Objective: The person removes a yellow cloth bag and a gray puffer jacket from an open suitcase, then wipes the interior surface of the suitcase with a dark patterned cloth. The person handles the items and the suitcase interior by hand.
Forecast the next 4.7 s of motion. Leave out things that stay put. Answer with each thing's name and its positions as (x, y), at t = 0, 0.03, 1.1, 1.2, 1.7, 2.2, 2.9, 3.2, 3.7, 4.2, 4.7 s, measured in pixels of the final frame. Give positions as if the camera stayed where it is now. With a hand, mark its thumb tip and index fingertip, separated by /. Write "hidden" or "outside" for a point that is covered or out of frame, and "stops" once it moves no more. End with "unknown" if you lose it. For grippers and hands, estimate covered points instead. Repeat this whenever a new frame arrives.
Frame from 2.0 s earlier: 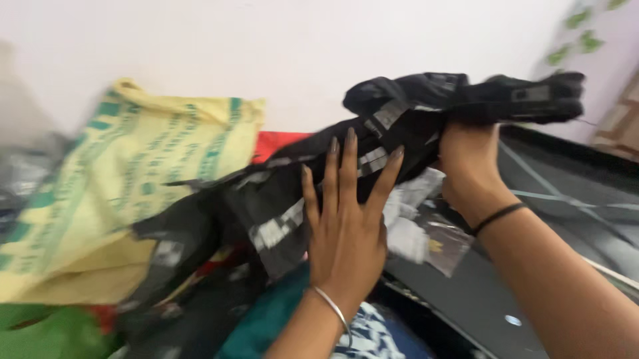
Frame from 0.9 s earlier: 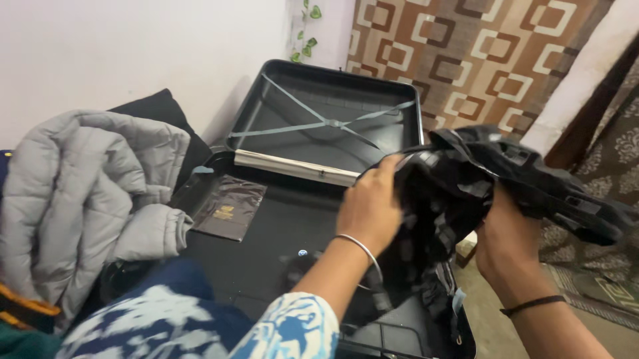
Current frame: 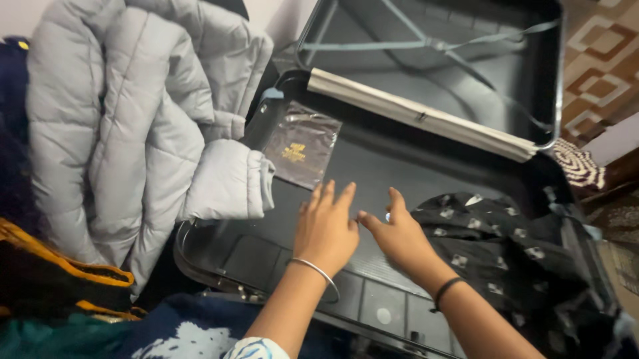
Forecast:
brown plastic-wrapped packet with gold print: (302, 146) (302, 146) (302, 146) (302, 146) (298, 138) (296, 135) (344, 145) (328, 106) (11, 96) outside outside
left hand: (350, 220)/(349, 185) (343, 217)/(340, 181) (288, 183)/(265, 187) (288, 178)/(279, 184) (283, 168)/(285, 178) (294, 172)/(267, 166) (320, 179)/(317, 166) (294, 145)/(295, 140) (76, 154)/(64, 149) (125, 173)/(81, 175) (348, 229)/(334, 188)
right hand: (361, 216)/(394, 192) (353, 211)/(386, 190) (304, 192)/(310, 190) (302, 191)/(309, 189) (313, 185)/(328, 186) (304, 189)/(305, 183) (319, 211)/(331, 184) (294, 200)/(314, 158) (99, 216)/(98, 136) (151, 220)/(145, 157) (364, 248)/(373, 201)

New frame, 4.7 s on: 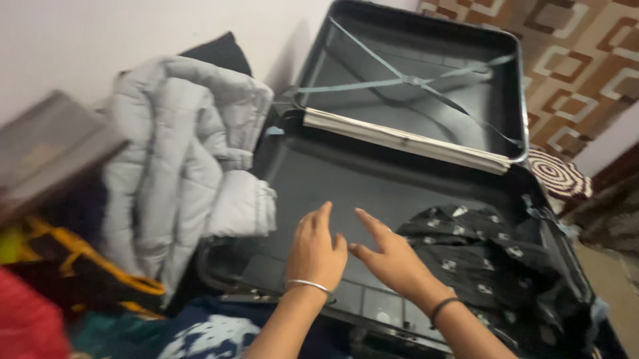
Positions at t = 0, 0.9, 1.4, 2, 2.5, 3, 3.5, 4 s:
black patterned cloth: (484, 269) (466, 263) (449, 273) (409, 258) (452, 281) (395, 275) (402, 277) (434, 286)
left hand: (339, 234)/(326, 201) (402, 234)/(402, 209) (395, 229)/(389, 208) (353, 230)/(356, 205) (343, 234)/(354, 204) (344, 244)/(349, 200) (349, 244)/(351, 195) (344, 243)/(349, 200)
right hand: (353, 249)/(359, 211) (427, 273)/(446, 242) (475, 247)/(485, 231) (395, 267)/(387, 230) (423, 261)/(440, 242) (374, 271)/(376, 242) (380, 265)/(387, 236) (426, 255)/(446, 242)

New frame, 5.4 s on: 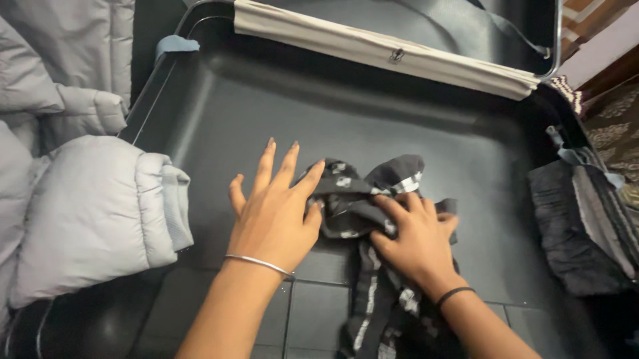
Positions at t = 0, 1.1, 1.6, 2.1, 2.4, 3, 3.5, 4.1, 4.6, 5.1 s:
black patterned cloth: (389, 244) (434, 248) (416, 237) (371, 223) (406, 227) (416, 227) (472, 222) (386, 202) (470, 216) (377, 206)
left hand: (317, 206)/(323, 159) (297, 204)/(306, 163) (298, 206)/(302, 162) (299, 208)/(305, 162) (300, 212)/(306, 165) (302, 212)/(308, 163) (289, 178)/(278, 132) (284, 171)/(273, 136) stops
right hand: (377, 240)/(381, 201) (438, 218)/(464, 186) (424, 212)/(438, 180) (354, 241)/(353, 200) (428, 212)/(435, 172) (394, 195)/(388, 172) (446, 180)/(463, 155) (354, 171)/(340, 155) (439, 169)/(450, 155) (344, 181)/(337, 152)

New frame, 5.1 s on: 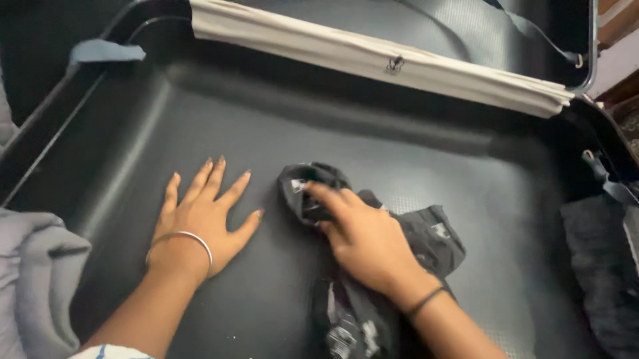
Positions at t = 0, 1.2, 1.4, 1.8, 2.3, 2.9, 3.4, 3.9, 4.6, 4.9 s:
black patterned cloth: (374, 259) (336, 241) (394, 217) (482, 222) (330, 228) (394, 210) (355, 216) (381, 230) (369, 248) (379, 242)
left hand: (259, 213)/(247, 167) (256, 218)/(239, 178) (256, 212)/(245, 167) (263, 207)/(253, 151) (247, 224)/(236, 185) (264, 213)/(245, 150) (233, 210)/(204, 143) (226, 202)/(217, 155) stops
right hand: (333, 225)/(325, 187) (280, 216)/(272, 181) (398, 168)/(397, 137) (468, 156)/(484, 147) (268, 179)/(265, 153) (389, 148)/(389, 133) (314, 163)/(285, 129) (329, 178)/(297, 158) (314, 196)/(283, 167) (335, 181)/(297, 152)

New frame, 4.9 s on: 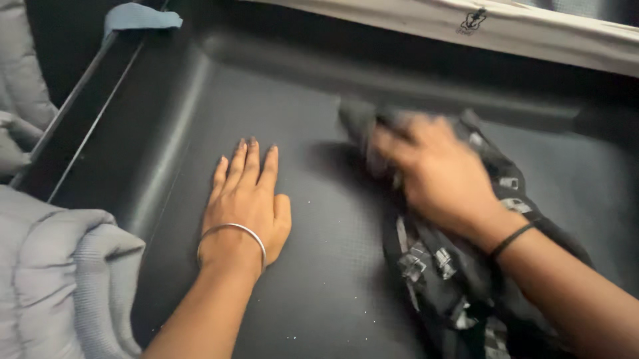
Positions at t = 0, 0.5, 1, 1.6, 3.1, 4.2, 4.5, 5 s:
black patterned cloth: (459, 244) (463, 242) (551, 225) (461, 260) (457, 209) (386, 159) (379, 175) (368, 155)
left hand: (274, 193)/(268, 143) (273, 193)/(265, 141) (274, 192)/(268, 140) (274, 191)/(267, 140) (284, 188)/(262, 140) (288, 185)/(253, 131) (290, 181)/(242, 129) (290, 176)/(235, 123)
right hand: (400, 171)/(355, 139) (424, 177)/(387, 142) (537, 155)/(549, 120) (420, 187)/(369, 159) (397, 135)/(389, 114) (328, 84)/(307, 29) (310, 123)/(281, 94) (303, 83)/(289, 25)

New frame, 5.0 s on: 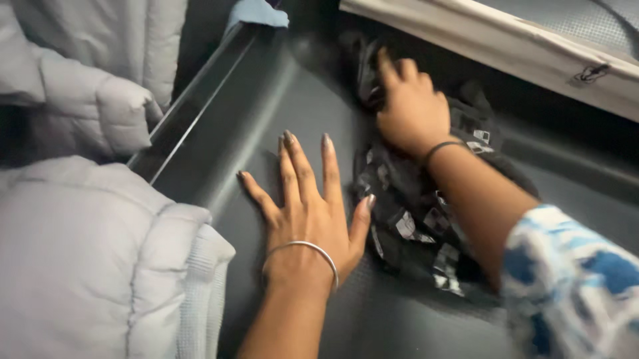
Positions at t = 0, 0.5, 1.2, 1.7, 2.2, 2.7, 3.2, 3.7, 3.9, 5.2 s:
black patterned cloth: (434, 189) (425, 214) (400, 213) (420, 244) (418, 257) (429, 262) outside outside outside outside
left hand: (365, 199)/(321, 134) (374, 215)/(332, 134) (333, 190)/(282, 120) (199, 94)/(276, 111) (225, 113)/(271, 139) (269, 118)/(295, 147) (367, 222)/(358, 195) (332, 237)/(319, 260) (358, 247)/(341, 233) (382, 287)/(357, 222)
right hand: (381, 105)/(382, 45) (322, 178)/(301, 151) (299, 188)/(279, 157) (350, 176)/(324, 124) (312, 268)/(262, 255) (318, 245)/(282, 221) outside outside/(298, 334) outside outside

